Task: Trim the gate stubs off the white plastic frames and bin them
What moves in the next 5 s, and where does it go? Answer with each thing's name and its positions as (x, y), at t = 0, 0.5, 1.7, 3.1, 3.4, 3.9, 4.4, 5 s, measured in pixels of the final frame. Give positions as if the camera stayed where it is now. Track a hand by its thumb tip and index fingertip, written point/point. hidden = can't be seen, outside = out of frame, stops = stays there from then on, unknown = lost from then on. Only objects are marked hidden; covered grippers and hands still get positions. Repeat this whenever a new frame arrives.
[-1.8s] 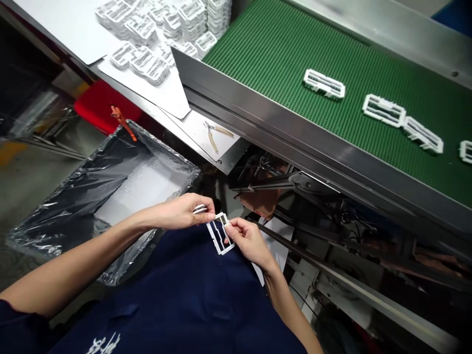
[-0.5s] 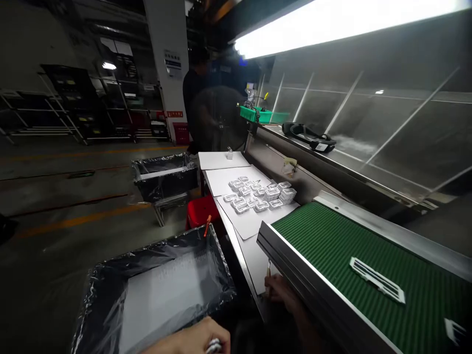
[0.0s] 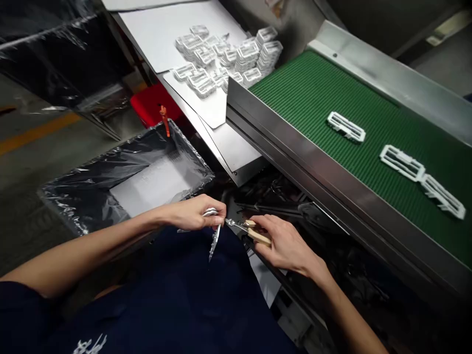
beige-handled cutting pliers: (247, 229) (253, 230) (251, 227) (262, 226) (261, 228) (272, 213) (265, 206) (303, 166)
small stack of white plastic frames: (210, 211) (217, 210) (219, 212) (206, 231) (203, 231) (208, 223) (213, 208) (216, 214)
white plastic frame: (215, 240) (221, 238) (221, 239) (219, 224) (217, 225) (225, 210) (232, 204) (219, 211)
left hand: (224, 223)/(220, 228) (231, 221)/(225, 226) (233, 223)/(226, 227) (228, 207)/(240, 213) (228, 209)/(240, 215) (228, 193)/(239, 192) (220, 175)/(237, 183) (230, 192)/(232, 193)
right hand: (263, 242)/(250, 225) (266, 245)/(256, 232) (267, 241)/(264, 235) (260, 242)/(254, 221) (261, 242)/(253, 227) (254, 222)/(256, 226) (240, 213)/(245, 214) (261, 205)/(258, 197)

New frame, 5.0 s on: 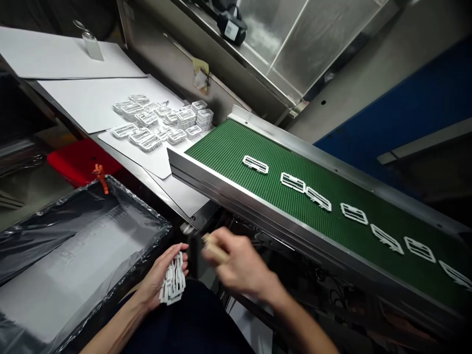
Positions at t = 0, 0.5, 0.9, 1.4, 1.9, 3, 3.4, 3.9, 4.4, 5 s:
beige-handled cutting pliers: (210, 248) (260, 160) (220, 218) (226, 240) (216, 243) (211, 246) (207, 251) (197, 265) (195, 268) (207, 294)
small stack of white plastic frames: (172, 281) (158, 288) (147, 286) (145, 299) (166, 245) (175, 247) (173, 255) (159, 276) (158, 280) (164, 289)
white plastic frame: (176, 276) (163, 283) (152, 281) hidden hidden hidden hidden hidden hidden hidden
white plastic frame: (256, 164) (253, 160) (206, 266) (186, 260) (187, 272) (189, 281) (187, 289) (176, 310) (174, 312) (177, 320)
left hand: (185, 248)/(188, 247) (178, 253)/(178, 256) (173, 244)/(182, 262) (173, 266)/(171, 276) (188, 247)/(186, 251) (190, 260)/(183, 263) (186, 267)/(179, 270) (179, 279)/(181, 283) (179, 279)/(176, 287) (184, 286)/(178, 295)
right hand: (212, 259)/(208, 252) (260, 169)/(262, 162) (214, 248)/(219, 234) (207, 252)/(212, 248) (199, 262)/(205, 253) (197, 268)/(202, 258) (194, 273)/(199, 264) (183, 292)/(187, 281) (182, 291)/(185, 284) (221, 303)/(212, 287)

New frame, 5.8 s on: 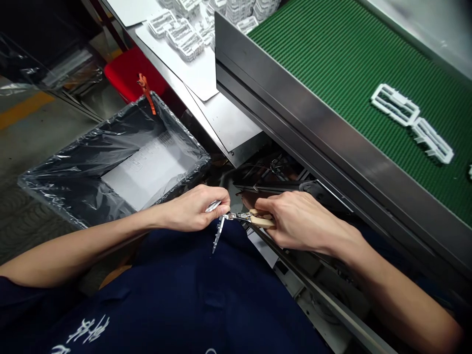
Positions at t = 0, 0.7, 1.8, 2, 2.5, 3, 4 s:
beige-handled cutting pliers: (249, 217) (259, 208) (251, 209) (251, 207) (254, 203) (250, 193) (261, 192)
small stack of white plastic frames: (213, 206) (202, 211) (200, 211) (200, 212) (197, 212) (218, 194) (211, 198)
white plastic frame: (219, 233) (221, 213) (215, 213) (215, 213) (213, 213) (233, 199) (243, 203)
left hand: (231, 209)/(223, 214) (229, 194)/(240, 192) (222, 194)/(237, 195) (222, 195)/(237, 196) (220, 196)/(234, 197) (247, 188)/(239, 179) (223, 169)/(234, 180)
right hand: (268, 220)/(273, 223) (261, 215)/(259, 205) (256, 215)/(251, 204) (256, 213)/(252, 201) (257, 208)/(254, 206) (234, 204)/(238, 200) (254, 205)/(243, 198)

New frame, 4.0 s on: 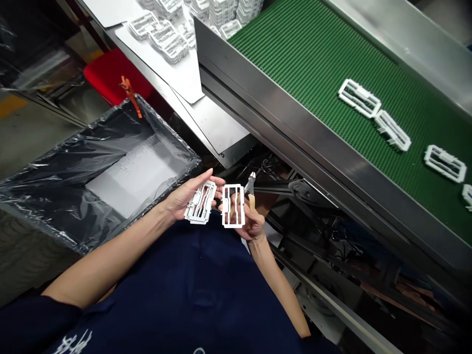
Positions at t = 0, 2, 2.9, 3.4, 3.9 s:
beige-handled cutting pliers: (250, 194) (187, 149) (215, 103) (217, 114) (216, 114)
small stack of white plastic frames: (201, 203) (174, 174) (112, 13) outside outside
white plastic frame: (233, 206) (175, 171) (112, 8) hidden hidden
left hand: (212, 172)/(223, 183) (177, 181)/(175, 165) (120, 15)/(112, 16) outside outside
right hand: (244, 207)/(233, 200) (180, 162)/(185, 157) (207, 97)/(217, 103) (213, 110)/(219, 110) (213, 110)/(219, 111)

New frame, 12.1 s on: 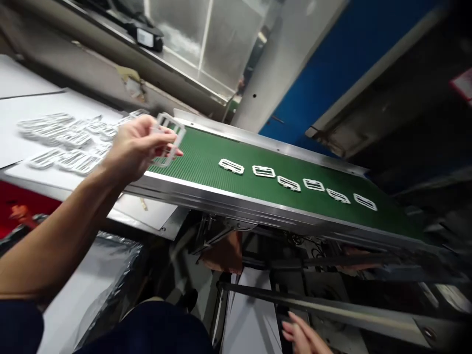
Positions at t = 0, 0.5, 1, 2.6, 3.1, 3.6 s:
beige-handled cutting pliers: (143, 203) (143, 203) (141, 200) (224, 314) (242, 340) (250, 321)
white plastic frame: (167, 140) (95, 335) (98, 267) (217, 348) outside (231, 346)
left hand: (173, 144)/(165, 141) (75, 304)/(94, 295) (85, 250)/(99, 248) (180, 264)/(183, 249) unknown

